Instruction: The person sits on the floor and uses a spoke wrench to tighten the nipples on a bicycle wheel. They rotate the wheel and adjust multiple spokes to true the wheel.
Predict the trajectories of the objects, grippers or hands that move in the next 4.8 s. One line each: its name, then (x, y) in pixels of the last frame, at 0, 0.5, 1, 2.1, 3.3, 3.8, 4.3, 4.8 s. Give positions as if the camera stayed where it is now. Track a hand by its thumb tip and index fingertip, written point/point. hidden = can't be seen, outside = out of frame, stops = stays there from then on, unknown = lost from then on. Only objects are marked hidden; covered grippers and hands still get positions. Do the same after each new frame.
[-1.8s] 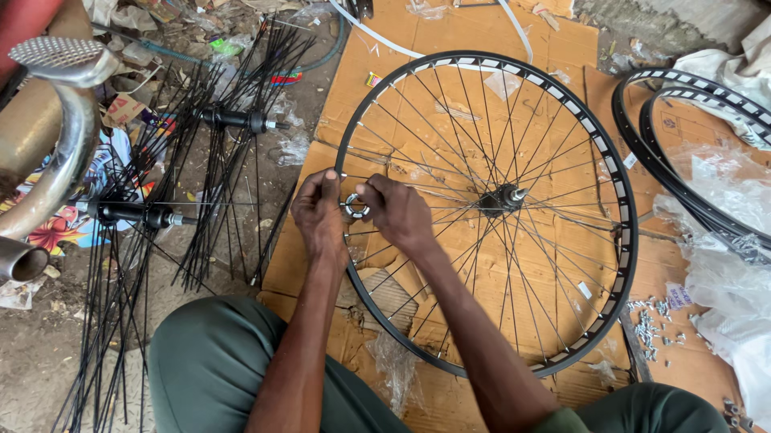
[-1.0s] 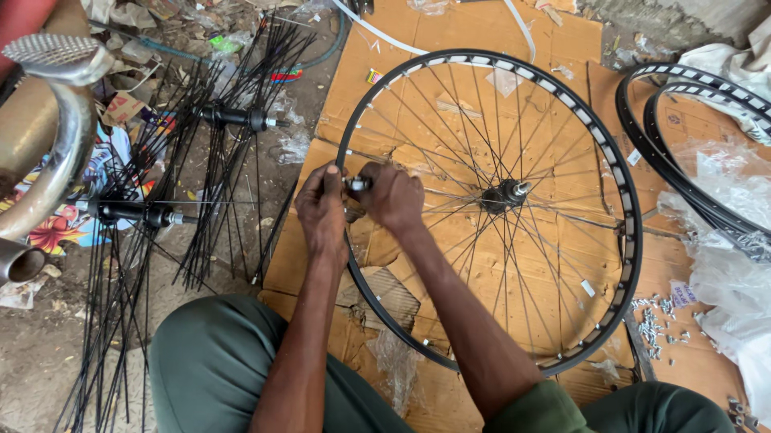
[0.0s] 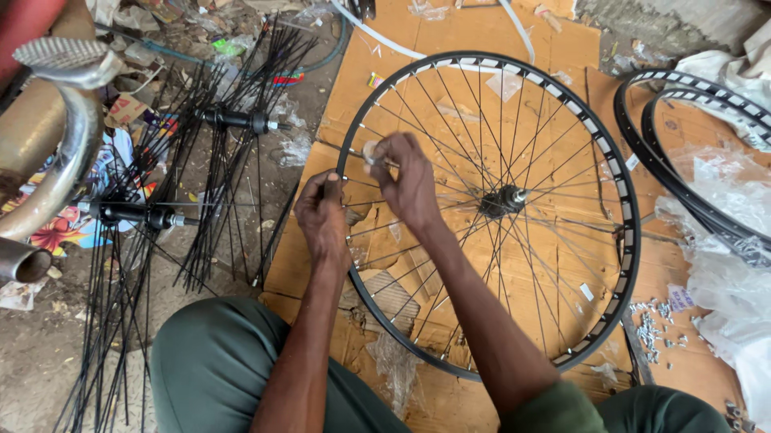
round silver spoke wrench: (375, 153) (358, 182) stops
right hand: (373, 167)/(384, 157) (353, 198)/(357, 183) (355, 198)/(362, 186) (351, 203)/(359, 181) (350, 193)/(370, 172) (352, 188)/(367, 181) (358, 192)/(359, 186) (353, 194)/(366, 189)

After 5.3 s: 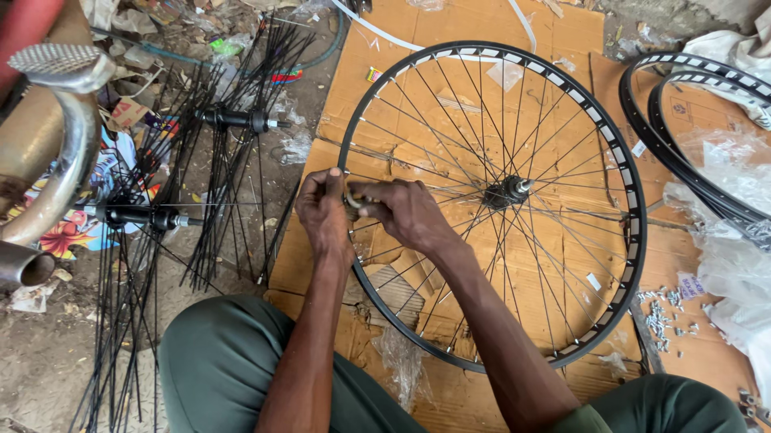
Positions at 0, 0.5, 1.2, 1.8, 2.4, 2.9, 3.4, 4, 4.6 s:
right hand: (362, 213)/(352, 186) (357, 213)/(374, 187) (354, 219)/(360, 195) (356, 212)/(368, 189) (362, 210)/(365, 192) (355, 215)/(364, 197) (354, 215)/(362, 196) (359, 219)/(364, 194) (357, 192)/(367, 191)

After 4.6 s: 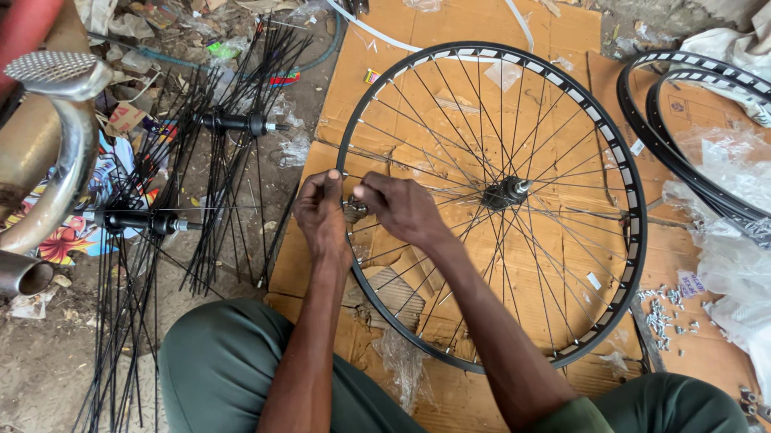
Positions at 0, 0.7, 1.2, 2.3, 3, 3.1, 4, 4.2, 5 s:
round silver spoke wrench: (358, 203) (360, 190) (366, 153) (356, 177) stops
right hand: (356, 194)/(366, 193) (364, 189)/(367, 182) (360, 167)/(375, 140) (351, 194)/(359, 172) (357, 197)/(364, 184) (351, 194)/(358, 176) (354, 184)/(368, 168) (355, 188)/(365, 177) (352, 200)/(362, 178)

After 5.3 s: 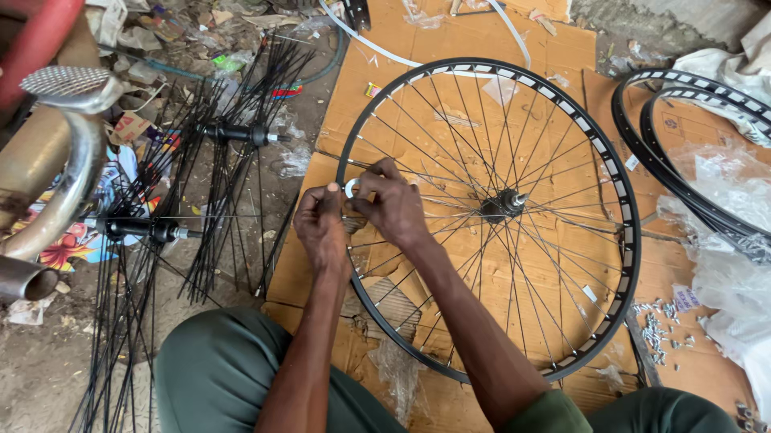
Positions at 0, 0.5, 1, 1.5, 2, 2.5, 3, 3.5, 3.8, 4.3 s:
round silver spoke wrench: (354, 189) (357, 190) (357, 189) (355, 215) stops
left hand: (332, 183)/(338, 197) (331, 183)/(339, 199) (332, 182)/(339, 200) (302, 183)/(324, 208) (290, 185)/(323, 209) (288, 186)/(322, 211) (325, 178)/(328, 214) stops
right hand: (349, 205)/(366, 201) (359, 176)/(367, 190) (360, 200)/(368, 197) (355, 233)/(350, 201) (357, 225)/(374, 200) (363, 226)/(373, 208) (361, 227)/(366, 208) (356, 237)/(362, 213) (358, 220)/(375, 198) (355, 222)/(370, 210)

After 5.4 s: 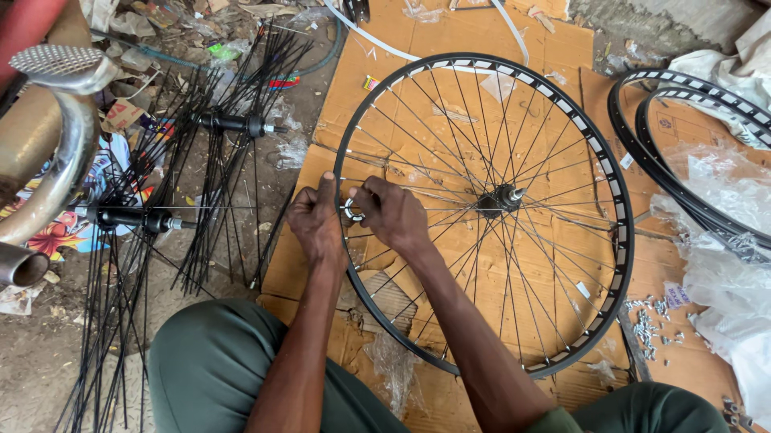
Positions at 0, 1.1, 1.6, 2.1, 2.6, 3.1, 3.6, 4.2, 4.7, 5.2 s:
round silver spoke wrench: (354, 209) (356, 164) (368, 168) (352, 193) stops
left hand: (325, 173)/(323, 211) (330, 174)/(339, 179) (320, 175)/(329, 201) stops
right hand: (358, 194)/(369, 208) (355, 165)/(370, 156) (361, 177)/(372, 160) (358, 208)/(364, 202) (353, 212)/(359, 201) (361, 211)/(364, 200) (344, 219)/(353, 208) (355, 210)/(362, 196) stops

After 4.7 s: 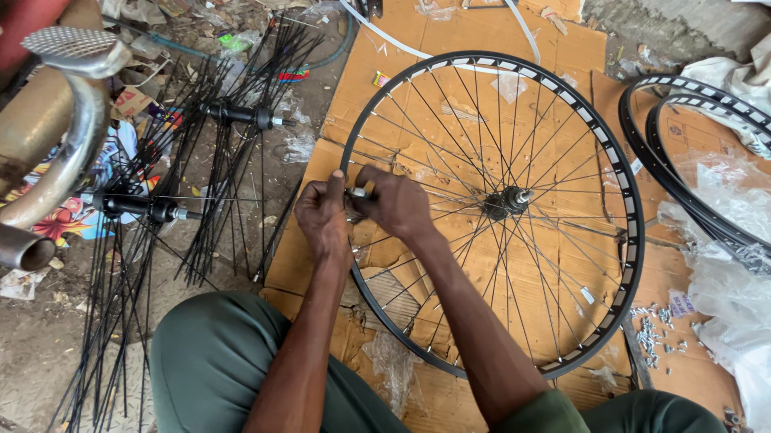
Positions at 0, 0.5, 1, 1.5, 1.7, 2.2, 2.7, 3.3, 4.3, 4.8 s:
round silver spoke wrench: (359, 192) (357, 193) (356, 190) (359, 190) (358, 191) (376, 210) (362, 214) (363, 183) (374, 217) (362, 217)
left hand: (336, 173)/(337, 198) (335, 173)/(336, 197) (334, 171)/(334, 199) (336, 170)/(339, 198) (337, 170)/(339, 196) (336, 168)/(340, 194) (335, 169)/(338, 195) (337, 167)/(347, 163) stops
right hand: (357, 204)/(367, 190) (356, 204)/(368, 189) (356, 203)/(372, 193) (358, 210)/(363, 187) (359, 194)/(373, 195) (373, 227)/(372, 201) (367, 217)/(371, 206) (354, 201)/(362, 183) (371, 223)/(371, 207) (360, 228)/(364, 211)

